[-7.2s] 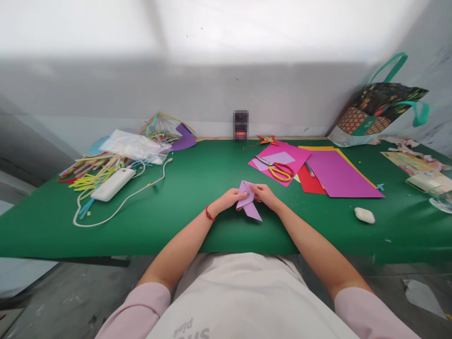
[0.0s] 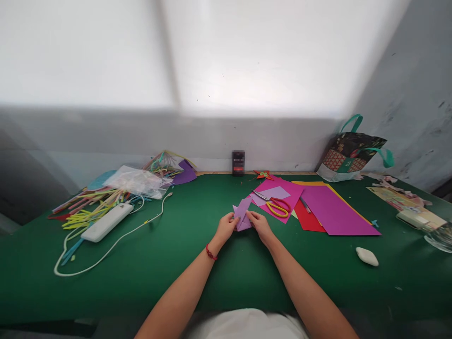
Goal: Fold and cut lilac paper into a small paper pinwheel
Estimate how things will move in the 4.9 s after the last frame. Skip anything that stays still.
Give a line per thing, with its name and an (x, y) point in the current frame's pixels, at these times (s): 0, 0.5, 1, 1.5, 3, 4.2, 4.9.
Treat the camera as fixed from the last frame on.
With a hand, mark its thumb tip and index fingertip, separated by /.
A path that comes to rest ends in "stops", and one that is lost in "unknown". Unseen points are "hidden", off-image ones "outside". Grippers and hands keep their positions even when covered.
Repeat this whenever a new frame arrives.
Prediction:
left hand: (243, 217)/(239, 219) (242, 214)/(243, 215) (241, 214)/(239, 223) (245, 215)/(244, 223) (240, 213)/(239, 212) (242, 214)/(243, 222) (240, 214)/(237, 207)

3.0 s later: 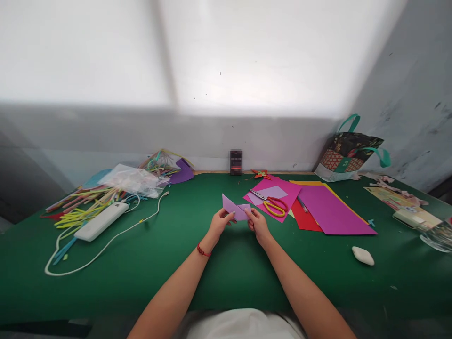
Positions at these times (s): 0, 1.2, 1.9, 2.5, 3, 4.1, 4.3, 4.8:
folded lilac paper: (237, 209) (236, 212) (238, 212) (249, 214) (238, 222) (238, 232) (237, 232) (240, 218)
left hand: (237, 212)/(235, 211) (239, 213)/(240, 221) (237, 212)/(234, 206) (248, 226)/(248, 224) (232, 208)/(231, 213) (239, 218)/(237, 217) (237, 214)/(236, 213) (244, 230)/(246, 219)
right hand: (245, 209)/(245, 212) (244, 211)/(245, 216) (242, 213)/(246, 217) (252, 205)/(252, 211) (242, 213)/(238, 208) (245, 211)/(243, 214) (239, 218)/(244, 223) (246, 210)/(250, 215)

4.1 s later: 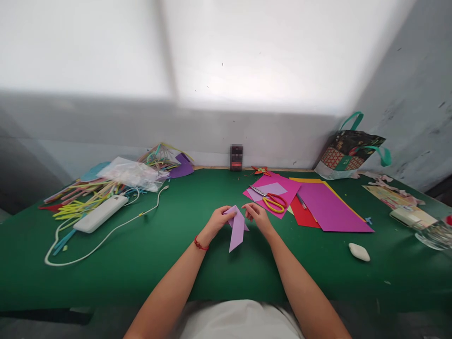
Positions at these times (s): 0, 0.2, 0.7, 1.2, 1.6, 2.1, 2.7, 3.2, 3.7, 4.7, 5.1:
folded lilac paper: (237, 227) (236, 227) (240, 214) (238, 217) (238, 215) (237, 211) (236, 209) (234, 209) stops
left hand: (239, 213)/(236, 212) (236, 209)/(235, 209) (243, 225)/(245, 215) (241, 220)/(245, 216) (240, 219)/(242, 218) (237, 214)/(239, 213) (237, 209)/(237, 200) (236, 208)/(236, 200) (235, 209)/(233, 210) (233, 207)/(230, 209) (234, 207)/(232, 202)
right hand: (244, 207)/(242, 210) (238, 214)/(243, 218) (246, 205)/(249, 211) (243, 207)/(244, 211) (241, 209)/(241, 209) (241, 209)/(241, 210) (238, 209)/(241, 211) (236, 213)/(239, 214) (232, 217)/(237, 215) (232, 217)/(235, 221) (235, 215)/(237, 219)

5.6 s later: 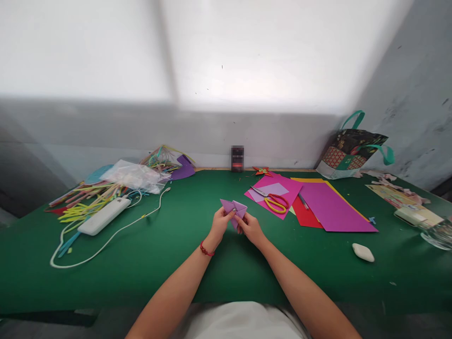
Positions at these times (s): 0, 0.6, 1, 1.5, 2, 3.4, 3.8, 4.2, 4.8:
folded lilac paper: (234, 210) (233, 214) (234, 214) (234, 215) (235, 214) (239, 216) stops
right hand: (234, 216)/(237, 222) (233, 217)/(238, 226) (235, 216)/(238, 227) (235, 218)/(239, 229) (236, 217)/(238, 228) (239, 214)/(243, 229) (237, 217)/(242, 231) (234, 218)/(238, 226) (238, 217)/(238, 224)

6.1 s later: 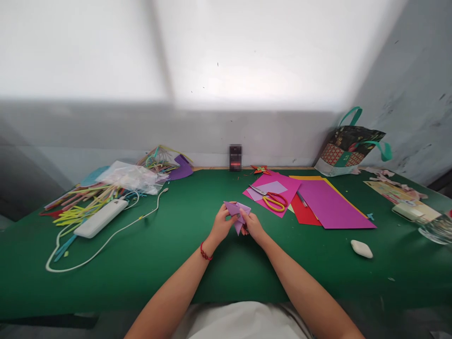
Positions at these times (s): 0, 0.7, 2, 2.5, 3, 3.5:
right hand: (239, 209)/(241, 226) (240, 210)/(240, 227) (242, 206)/(243, 217) (241, 208)/(241, 215) (240, 209)/(242, 217) (241, 206)/(247, 223)

